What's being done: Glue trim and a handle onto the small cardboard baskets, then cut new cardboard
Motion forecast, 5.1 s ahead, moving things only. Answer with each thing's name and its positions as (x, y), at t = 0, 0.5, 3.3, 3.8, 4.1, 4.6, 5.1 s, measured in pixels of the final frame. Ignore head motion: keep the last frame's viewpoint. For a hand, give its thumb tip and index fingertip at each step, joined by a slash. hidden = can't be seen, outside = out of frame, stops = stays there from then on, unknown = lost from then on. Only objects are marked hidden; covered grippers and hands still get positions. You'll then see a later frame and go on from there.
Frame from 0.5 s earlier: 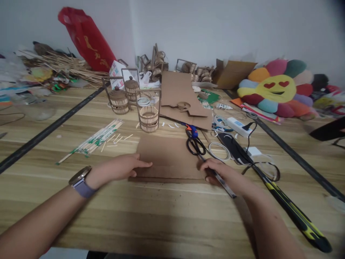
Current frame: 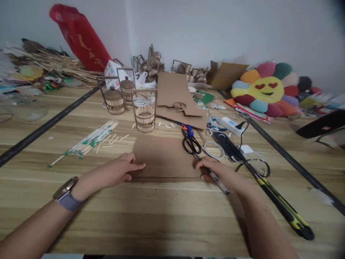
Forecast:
clear pen with black grip: (212, 174) (211, 174) (194, 176) (229, 173) (241, 175) (194, 179) (249, 181)
left hand: (129, 175)/(147, 167) (129, 175)/(147, 168) (155, 170)/(170, 170) (150, 174)/(177, 168) unknown
right hand: (202, 174)/(197, 172) (203, 175)/(197, 172) (177, 180)/(176, 180) (208, 176)/(209, 179) (214, 175)/(213, 177) (177, 180)/(173, 180) (222, 177)/(219, 179)

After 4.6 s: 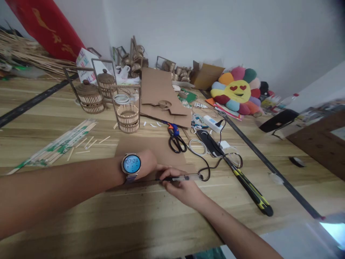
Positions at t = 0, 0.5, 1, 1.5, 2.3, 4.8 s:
clear pen with black grip: (181, 178) (228, 174) (141, 203) (131, 196) (161, 187) (145, 193)
left hand: (134, 176)/(165, 170) (126, 176)/(169, 168) (143, 168)/(171, 168) (143, 169)/(171, 168) (138, 174)/(169, 169) unknown
right hand: (164, 182)/(160, 183) (206, 173)/(203, 175) (123, 204)/(108, 200) (114, 193)/(101, 192) (145, 186)/(139, 184) (132, 192)/(126, 190)

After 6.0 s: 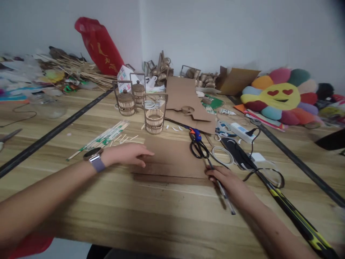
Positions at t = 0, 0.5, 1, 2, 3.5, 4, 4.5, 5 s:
left hand: (145, 165)/(156, 156) (138, 169)/(147, 164) (138, 170)/(147, 166) (135, 172)/(144, 172) (135, 171)/(144, 172) stops

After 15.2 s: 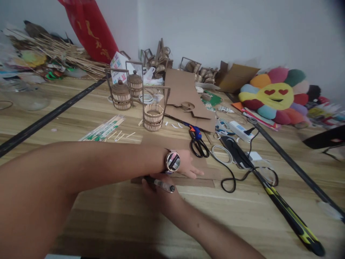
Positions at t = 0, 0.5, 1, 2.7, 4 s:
clear pen with black grip: (161, 184) (179, 187) (189, 195) (238, 203) (177, 143)
long cardboard strip: hidden (175, 172) (175, 172) (170, 171) (170, 147)
right hand: (145, 180)/(138, 180) (162, 181)/(156, 178) (168, 185)/(162, 183) (207, 186)/(199, 181) (193, 145)/(192, 144)

